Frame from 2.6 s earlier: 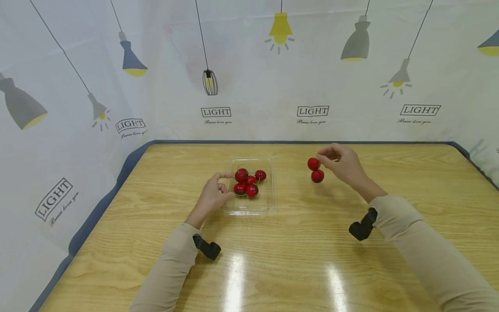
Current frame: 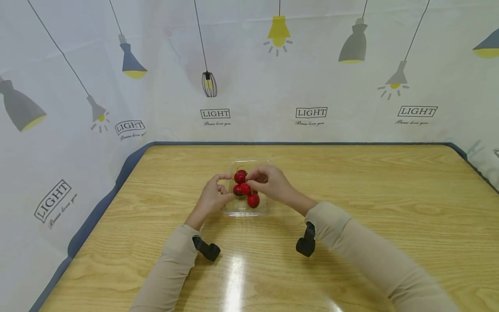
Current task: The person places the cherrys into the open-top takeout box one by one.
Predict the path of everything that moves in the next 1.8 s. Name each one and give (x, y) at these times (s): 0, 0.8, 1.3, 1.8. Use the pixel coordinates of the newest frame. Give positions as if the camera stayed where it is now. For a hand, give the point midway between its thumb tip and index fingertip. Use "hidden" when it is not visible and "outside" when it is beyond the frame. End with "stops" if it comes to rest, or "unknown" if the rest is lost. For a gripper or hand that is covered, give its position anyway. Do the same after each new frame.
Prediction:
right hand: (248, 181) (247, 184) (249, 181) (258, 174)

